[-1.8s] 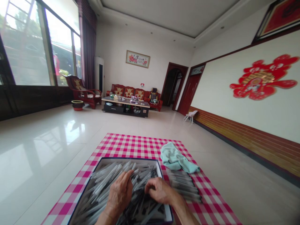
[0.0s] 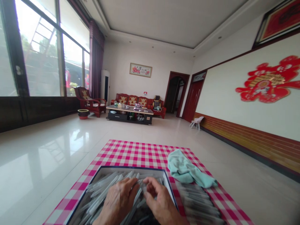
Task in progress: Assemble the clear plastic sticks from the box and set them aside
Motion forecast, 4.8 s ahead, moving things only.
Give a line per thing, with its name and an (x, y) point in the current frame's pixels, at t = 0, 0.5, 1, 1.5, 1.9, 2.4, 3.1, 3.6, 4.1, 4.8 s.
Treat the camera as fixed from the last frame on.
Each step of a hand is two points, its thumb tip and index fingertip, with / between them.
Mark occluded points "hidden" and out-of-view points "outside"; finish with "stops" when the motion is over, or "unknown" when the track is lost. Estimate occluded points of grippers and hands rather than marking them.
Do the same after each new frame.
clear plastic pen barrel: (139, 181) (144, 181) (143, 184) (143, 184) (143, 185) (145, 188) stops
left hand: (136, 184)/(137, 189) (141, 187)/(146, 185) (141, 188)/(145, 188) (139, 188)/(138, 198) (140, 189)/(142, 198) (141, 191)/(144, 197) (141, 191)/(144, 197) (139, 190)/(143, 196) (140, 189)/(143, 195) (141, 189)/(144, 193)
right hand: (145, 194)/(142, 187) (153, 179)/(153, 176) (149, 183)/(149, 179) (148, 182)/(148, 183) (148, 182)/(148, 181) (150, 178)/(153, 194) (150, 181)/(152, 195) (150, 186)/(149, 188) (152, 179)/(152, 198) (151, 180)/(154, 201)

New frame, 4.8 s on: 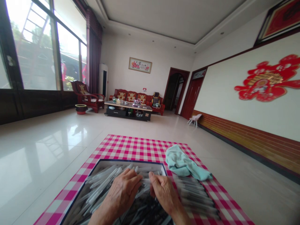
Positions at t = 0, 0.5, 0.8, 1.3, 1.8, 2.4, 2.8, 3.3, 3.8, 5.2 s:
clear plastic pen barrel: (144, 179) (144, 180) (144, 179) (144, 181) (142, 183) (143, 185) (145, 183) (143, 179) (142, 179) (192, 181)
left hand: (140, 180)/(143, 184) (140, 180)/(144, 185) (140, 181)/(142, 186) (139, 182)/(141, 190) (139, 183)/(136, 195) (138, 185)/(137, 197) (140, 185)/(139, 196) (139, 182)/(142, 190) (136, 181)/(138, 191) (134, 173)/(138, 168)
right hand: (150, 172)/(152, 192) (149, 176)/(151, 191) (151, 173)/(149, 190) (148, 180)/(149, 193) (146, 182)/(144, 191) (147, 183)/(148, 195) (149, 182)/(150, 194) (149, 175)/(146, 179) (146, 174)/(144, 181) (188, 182)/(180, 179)

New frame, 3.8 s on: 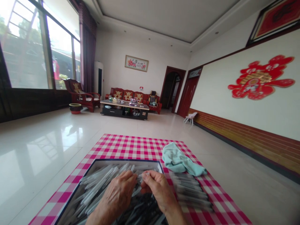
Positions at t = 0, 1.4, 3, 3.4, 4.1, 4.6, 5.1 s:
clear plastic pen barrel: (139, 177) (188, 176) hidden hidden hidden hidden hidden
clear plastic pen barrel: hidden hidden (132, 184) (128, 167) (121, 165) (129, 172) (131, 177)
thin pen refill: hidden hidden hidden hidden hidden (149, 167) (143, 170)
left hand: (133, 180)/(135, 189) (131, 172)/(134, 166) unknown
right hand: (142, 172)/(141, 179) (184, 178)/(176, 176) (137, 184)/(135, 184) (130, 187)/(128, 186) (129, 194)/(125, 199) (157, 159)/(157, 160) (150, 163)/(150, 164)

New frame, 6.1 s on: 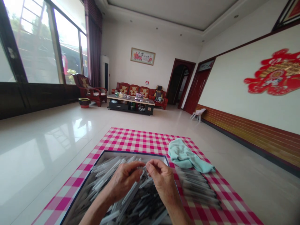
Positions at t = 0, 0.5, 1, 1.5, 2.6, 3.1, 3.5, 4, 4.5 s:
clear plastic pen barrel: (141, 167) (138, 162) (138, 161) (137, 161) (141, 168) (139, 167) (139, 168) (139, 168) (140, 170)
small black pen tip: hidden hidden hidden hidden (147, 166) (142, 166) (142, 167) (141, 168) (142, 170)
left hand: (142, 171)/(146, 167) (140, 168)/(143, 169) (138, 167)/(141, 168) (138, 167)/(141, 168) (140, 170)/(144, 172) (139, 169)/(143, 173) (139, 170)/(142, 174) (139, 170)/(140, 178) (140, 171)/(140, 180)
right hand: (147, 163)/(146, 166) (162, 179)/(158, 180) (172, 201)/(167, 209) (172, 207)/(156, 202) (148, 168)/(146, 163) (143, 165)/(142, 163) (143, 166)/(142, 163) (143, 168)/(141, 165) (144, 167)/(143, 170)

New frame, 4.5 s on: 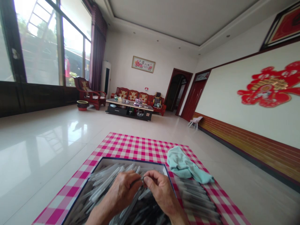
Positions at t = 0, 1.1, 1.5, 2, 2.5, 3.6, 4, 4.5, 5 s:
clear plastic pen barrel: (141, 179) (142, 181) (143, 181) (143, 182) (143, 182) (135, 161) (127, 158) (131, 161) (132, 162)
left hand: (141, 180)/(140, 190) (140, 181)/(138, 192) (141, 183)/(139, 193) (141, 183)/(139, 194) (141, 183)/(139, 194) (133, 164)/(136, 162) (129, 164)/(131, 160) (129, 166)/(132, 163) (130, 166)/(133, 164)
right hand: (145, 176)/(143, 179) (147, 176)/(146, 183) (147, 173)/(148, 186) (147, 176)/(148, 188) (147, 178)/(147, 185) (142, 174)/(138, 182) (137, 220)/(131, 215) outside/(148, 223) (143, 221)/(138, 222)

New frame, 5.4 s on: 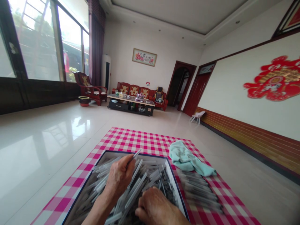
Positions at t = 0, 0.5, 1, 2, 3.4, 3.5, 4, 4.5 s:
clear plastic pen barrel: (135, 156) (135, 156) (135, 155) (134, 155) (144, 164) (144, 164) (143, 165) (144, 168)
clear plastic pen cap: hidden hidden hidden hidden (151, 161) (150, 161) (148, 164) (148, 169)
left hand: (134, 160)/(137, 159) (133, 159)/(137, 160) (134, 159)/(136, 160) (132, 158)/(135, 161) (141, 167)/(144, 171) (141, 168)/(143, 174) (140, 167)/(139, 178) (140, 170)/(139, 179)
right hand: (142, 211)/(141, 211) (148, 207)/(143, 211) (150, 194)/(145, 199) (130, 201)/(125, 196) (151, 160)/(150, 159) (150, 161)/(149, 159) (149, 162)/(148, 159) (149, 166)/(148, 168)

